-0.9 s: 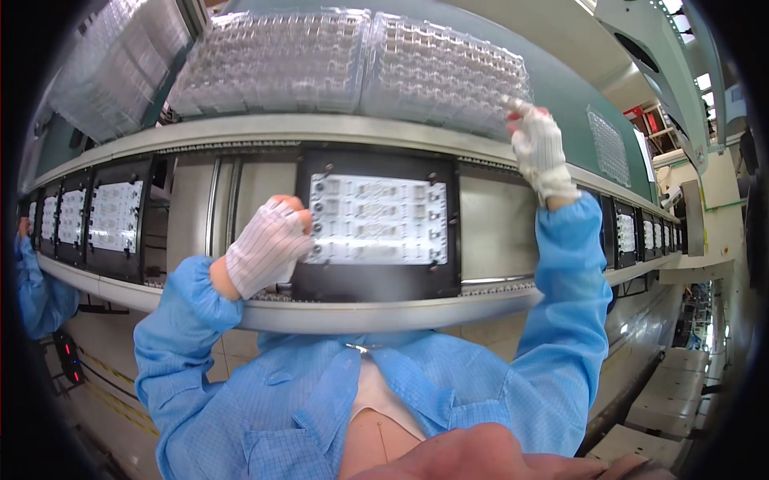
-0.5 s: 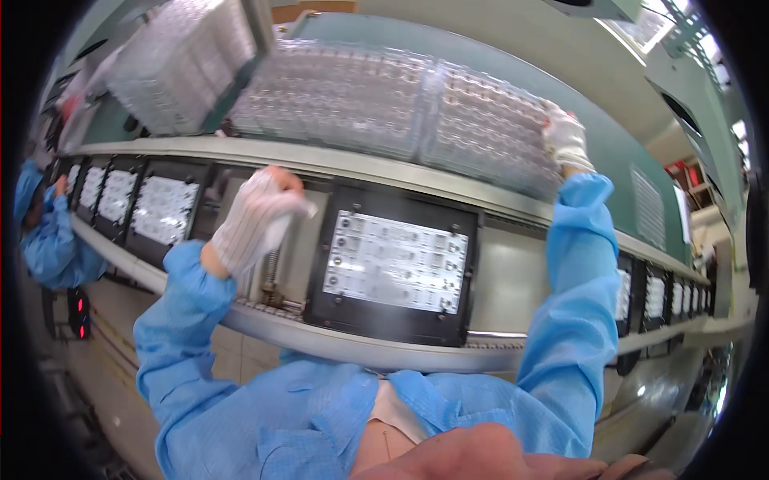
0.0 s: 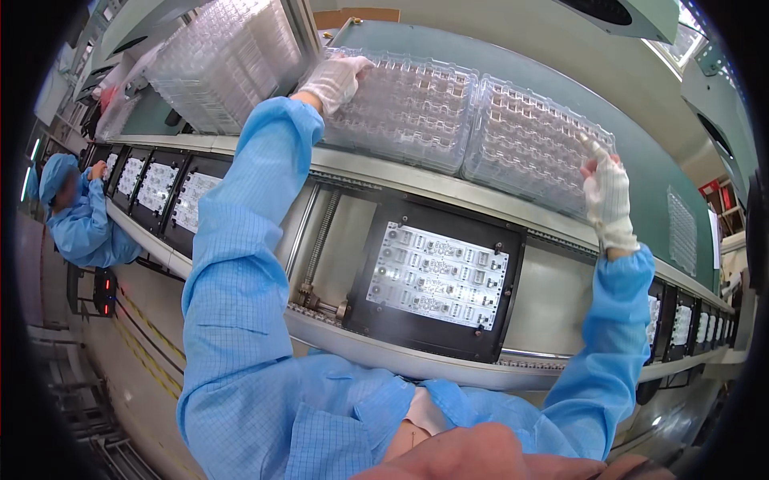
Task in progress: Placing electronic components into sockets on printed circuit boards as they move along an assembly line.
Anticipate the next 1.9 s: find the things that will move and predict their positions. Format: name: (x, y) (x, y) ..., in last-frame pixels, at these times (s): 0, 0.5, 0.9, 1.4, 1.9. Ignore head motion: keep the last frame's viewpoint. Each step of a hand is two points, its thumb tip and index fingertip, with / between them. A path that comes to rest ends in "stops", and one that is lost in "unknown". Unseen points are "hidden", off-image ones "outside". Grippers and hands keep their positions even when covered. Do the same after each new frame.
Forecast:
small gray electronic component: hidden (519, 234) (502, 233) (494, 234) (476, 270)
left hand: (354, 71)/(370, 64) (379, 201)/(409, 181) (382, 265)/(409, 252) (378, 265)/(406, 253) (381, 273)/(403, 259)
right hand: (595, 175)/(587, 136) (527, 245)/(530, 202) (509, 239)/(515, 203) (498, 241)/(506, 208) (490, 282)/(484, 242)

